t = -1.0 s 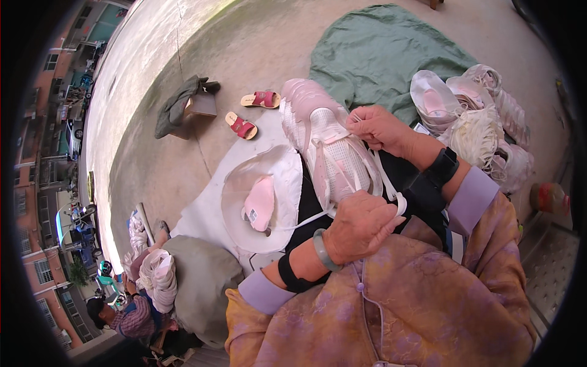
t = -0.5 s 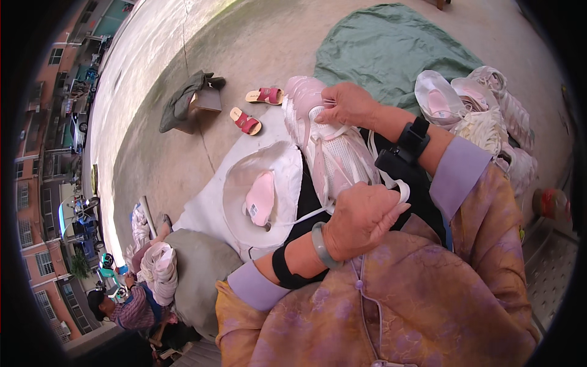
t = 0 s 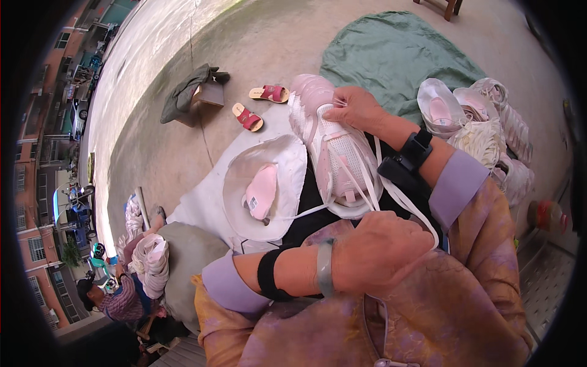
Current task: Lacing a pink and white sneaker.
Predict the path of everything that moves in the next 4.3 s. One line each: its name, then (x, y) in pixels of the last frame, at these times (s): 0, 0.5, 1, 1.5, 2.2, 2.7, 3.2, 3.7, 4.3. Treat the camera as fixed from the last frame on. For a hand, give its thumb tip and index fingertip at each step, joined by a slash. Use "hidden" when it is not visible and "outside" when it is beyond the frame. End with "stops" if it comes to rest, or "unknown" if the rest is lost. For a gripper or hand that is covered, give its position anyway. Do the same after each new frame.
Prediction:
white flat shoelace: (369, 183) (364, 173) (373, 175) (369, 186) (340, 140) (339, 144) (338, 143) (336, 135) (338, 145)
left hand: (423, 255)/(417, 251) (439, 249)/(446, 235) (439, 256)/(440, 243) (417, 268)/(422, 259) (200, 215)/(199, 195) (303, 180)/(307, 158) (248, 210)/(246, 209) (134, 241)/(134, 239) (304, 187)/(311, 193)
right hand: (329, 116)/(341, 111) (361, 168)/(352, 158) (372, 179)/(359, 166) (343, 164)/(335, 148) (491, 148)/(485, 146) (385, 159)/(375, 146) (469, 135)/(467, 129) (546, 117)/(545, 115) (378, 154)/(376, 166)

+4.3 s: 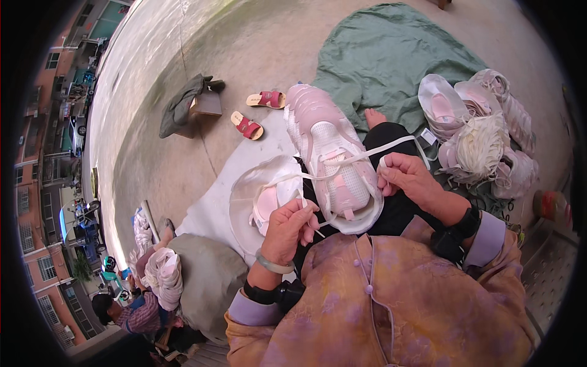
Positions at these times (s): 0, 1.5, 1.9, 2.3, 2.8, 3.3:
white flat shoelace: (341, 162) (331, 158) (330, 163) (329, 162) (330, 161) (321, 162)
left hand: (309, 207)/(316, 212) (312, 175)/(317, 177) (302, 168)/(301, 167) (301, 167)/(296, 166) (311, 164)/(304, 163) (334, 186)/(312, 167)
right hand: (382, 169)/(380, 180) (355, 148)/(355, 140) (351, 158)/(356, 147) (354, 160)/(359, 146) (358, 158)/(361, 147) (339, 183)/(336, 176)

